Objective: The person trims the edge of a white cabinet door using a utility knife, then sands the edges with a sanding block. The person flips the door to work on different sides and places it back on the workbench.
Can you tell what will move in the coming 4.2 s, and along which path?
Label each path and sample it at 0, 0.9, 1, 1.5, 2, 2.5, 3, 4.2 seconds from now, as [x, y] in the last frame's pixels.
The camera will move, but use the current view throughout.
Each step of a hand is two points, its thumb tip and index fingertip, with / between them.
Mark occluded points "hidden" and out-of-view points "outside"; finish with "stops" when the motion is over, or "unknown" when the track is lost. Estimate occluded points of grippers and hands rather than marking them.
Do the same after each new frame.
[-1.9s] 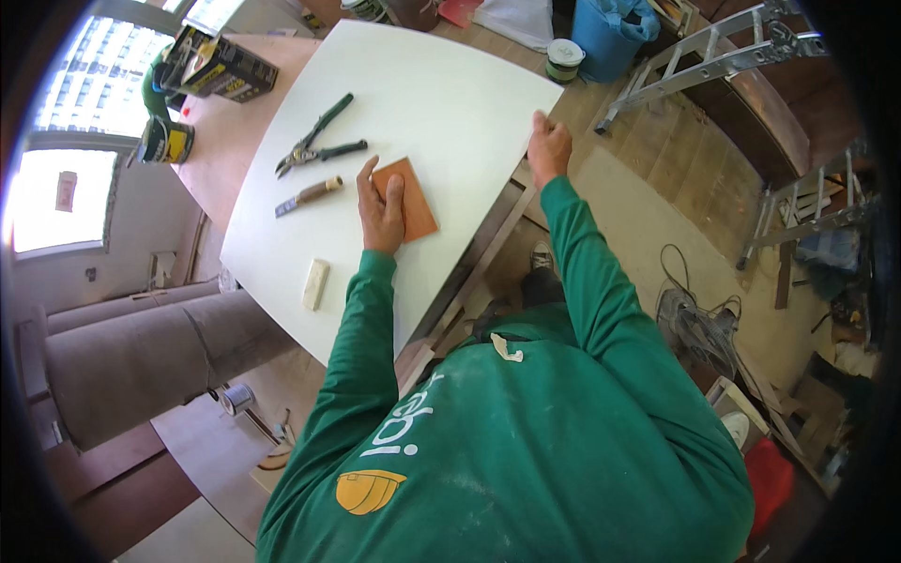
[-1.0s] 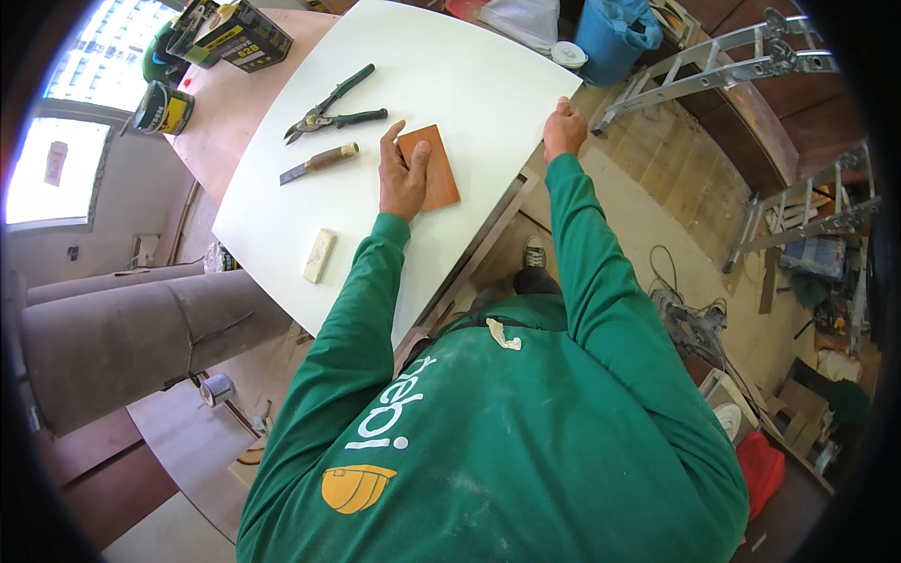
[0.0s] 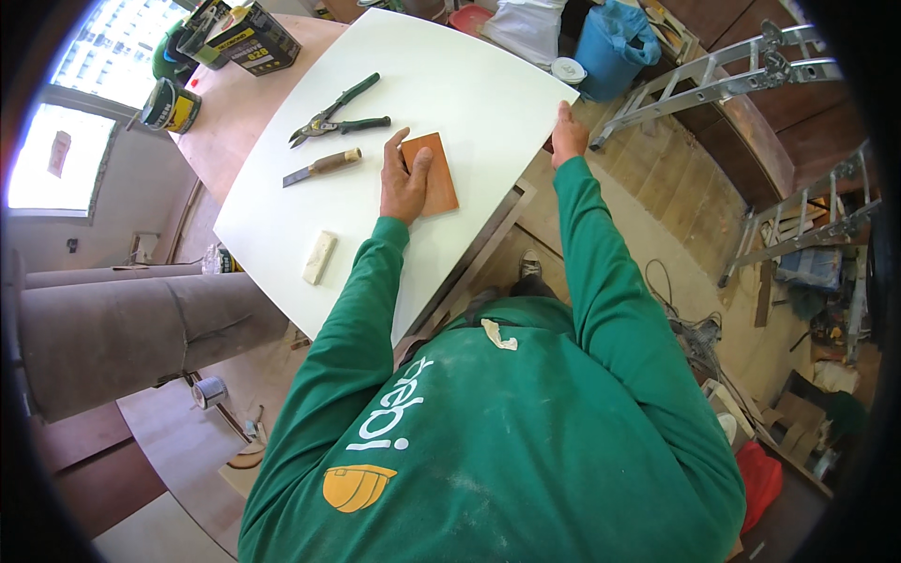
right hand: [564, 102]/[550, 118] [550, 114]/[548, 120] [558, 106]/[562, 113] [564, 102]/[566, 106] [567, 95]/[564, 100] [565, 104]/[560, 108] [567, 99]/[573, 105] [544, 127]/[571, 110]

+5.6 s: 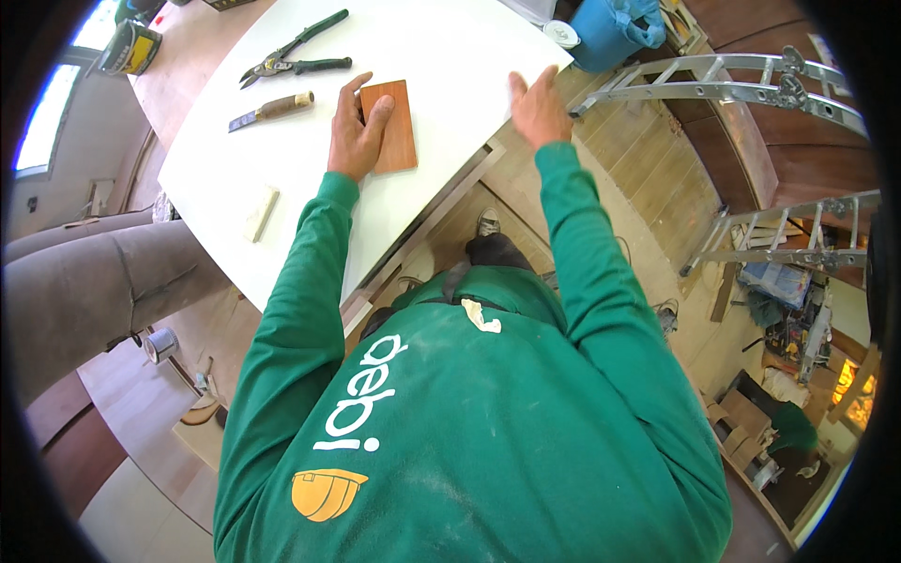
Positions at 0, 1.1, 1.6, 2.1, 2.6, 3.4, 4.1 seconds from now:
orange-brown sanding block: [387, 127] [404, 123] [371, 121] [489, 132] [566, 54] [488, 120] [559, 59]
left hand: [391, 98]/[373, 76] [400, 96]/[384, 78] [355, 100]/[362, 88] [405, 137]/[395, 96] [394, 160]/[383, 127] [392, 165]/[379, 133] [398, 160]/[385, 128]
right hand: [512, 79]/[562, 72] [529, 71]/[576, 64] [362, 156]/[407, 97] [463, 142]/[500, 124] [539, 54]/[563, 71] [481, 109]/[511, 115] [534, 56]/[561, 75]

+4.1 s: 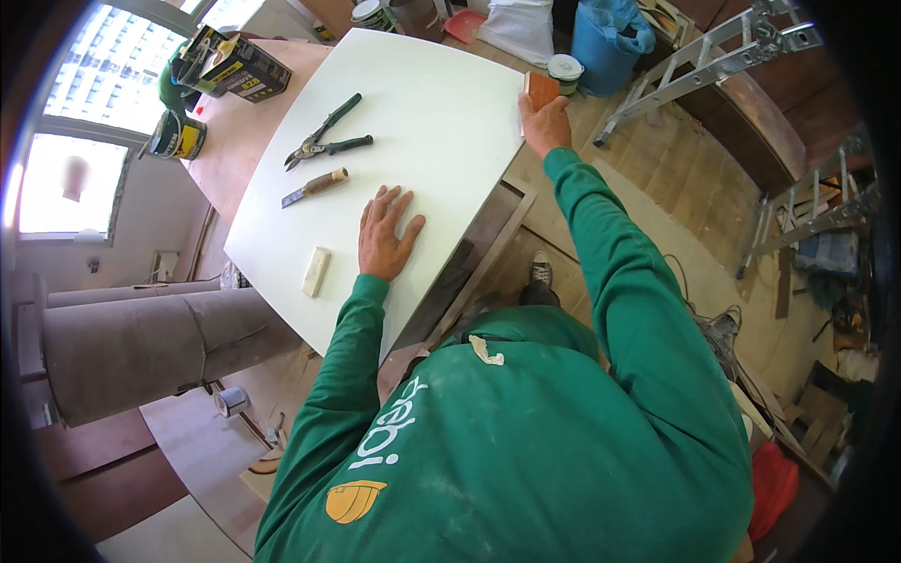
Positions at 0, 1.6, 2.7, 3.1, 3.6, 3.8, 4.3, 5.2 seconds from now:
orange-brown sanding block: [542, 96] [563, 111] [557, 105] [564, 104] [548, 94] [474, 213] [483, 210] [437, 278]
left hand: [423, 219]/[408, 194] [416, 226]/[404, 203] [413, 231]/[399, 207] [413, 232]/[399, 208] [419, 226]/[403, 203] [409, 221]/[397, 202] [364, 359]/[339, 354] [351, 370]/[360, 361]
right hand: [519, 100]/[551, 110] [559, 93]/[553, 106] [548, 88]/[548, 110] [548, 87]/[553, 111] [535, 103]/[558, 75] [468, 230]/[478, 180] [507, 214]/[456, 192] [460, 275]/[406, 277]

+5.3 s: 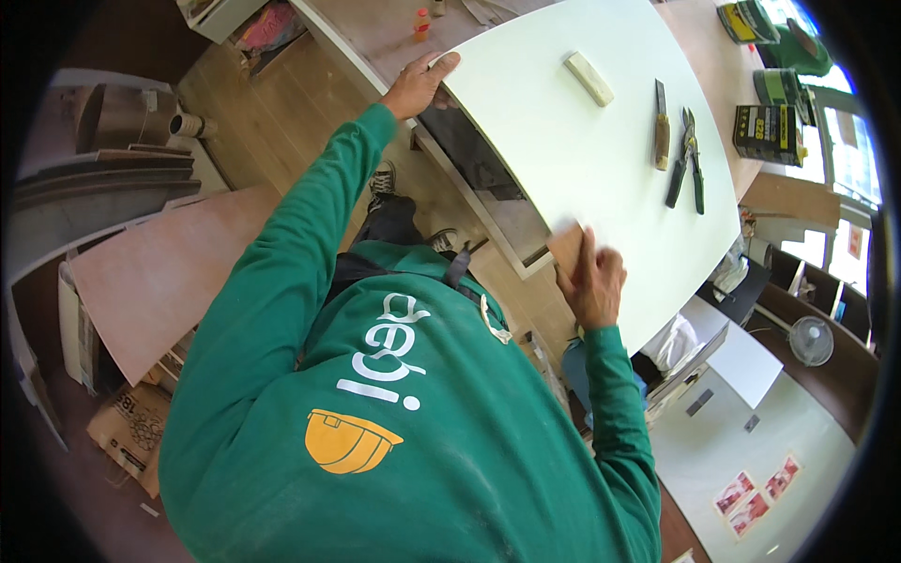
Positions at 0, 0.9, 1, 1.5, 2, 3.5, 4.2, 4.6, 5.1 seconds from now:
orange-brown sanding block: [570, 251] [517, 200] [526, 217] [523, 220] [556, 256] [482, 156] [452, 107] [499, 157] [503, 160]
left hand: [461, 56]/[456, 63] [449, 47]/[448, 50] [443, 44]/[445, 49] [444, 44]/[443, 54] [446, 48]/[447, 55] [448, 48]/[449, 49] [457, 60]/[463, 52] [462, 58]/[468, 56] [488, 58]/[479, 43]
right hand: [556, 270]/[588, 228] [510, 224]/[538, 174] [516, 239]/[544, 193] [515, 243]/[539, 199] [542, 273]/[572, 234] [475, 182]/[498, 125] [450, 134]/[466, 76] [494, 180]/[512, 121] [496, 185]/[516, 127]

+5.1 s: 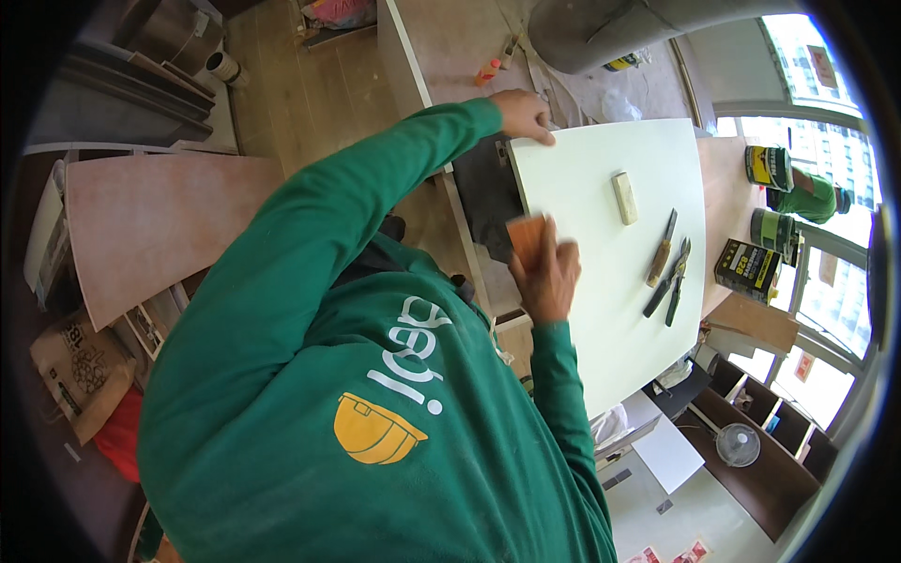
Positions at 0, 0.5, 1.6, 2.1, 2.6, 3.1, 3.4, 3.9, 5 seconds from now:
orange-brown sanding block: [529, 242] [524, 236] [502, 154] [502, 154] [499, 144] [499, 144] [526, 237] [540, 269] [532, 303]
left hand: [546, 144]/[542, 124] [559, 167]/[561, 147] [564, 170]/[559, 149] [564, 173]/[558, 150] [564, 169]/[554, 146] [565, 169]/[550, 148] [562, 170]/[550, 149] [562, 164]/[546, 147] [554, 148]/[539, 138]
right hand: [514, 259]/[551, 218] [508, 258]/[547, 217] [490, 173]/[527, 134] [489, 170]/[527, 131] [492, 154]/[527, 112] [489, 168]/[525, 124] [503, 253]/[543, 214] [518, 279]/[564, 250] [518, 312]/[553, 287]

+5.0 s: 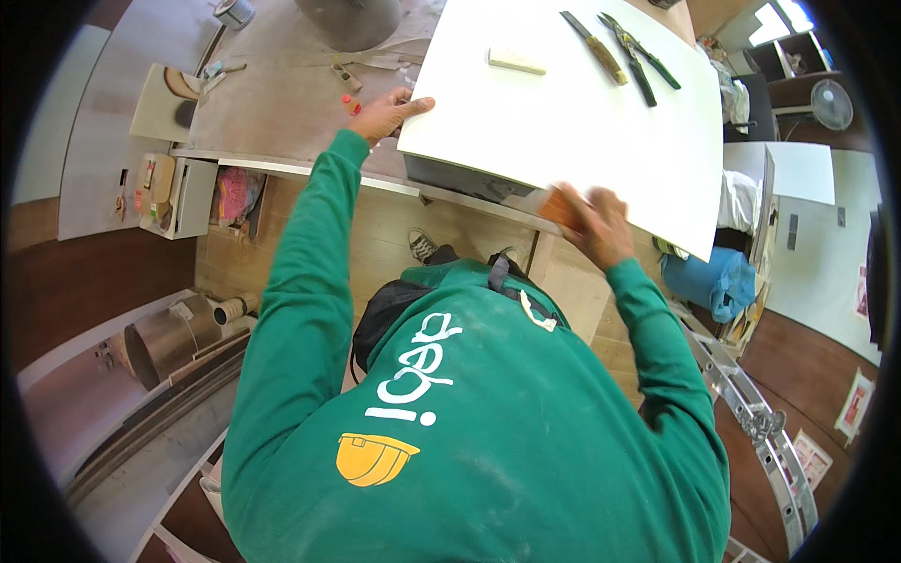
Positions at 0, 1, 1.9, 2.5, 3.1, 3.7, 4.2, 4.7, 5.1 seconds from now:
orange-brown sanding block: [565, 210] [649, 231] [562, 211] [547, 212] [643, 251] [459, 177] [663, 249] [686, 263] [624, 210]
left hand: [435, 102]/[424, 105] [470, 206]/[469, 157] [402, 135]/[397, 119] [441, 176]/[427, 127] [458, 204]/[474, 163] [476, 90]/[478, 63] [478, 85]/[481, 59] [473, 83]/[474, 58] [460, 78]/[463, 54]
right hand: [566, 225]/[561, 183] [632, 242]/[667, 205] [557, 231]/[555, 181] [543, 237]/[561, 185] [627, 257]/[668, 233] [465, 198]/[455, 147] [659, 261]/[671, 233] [681, 273]/[694, 245] [623, 221]/[629, 193]

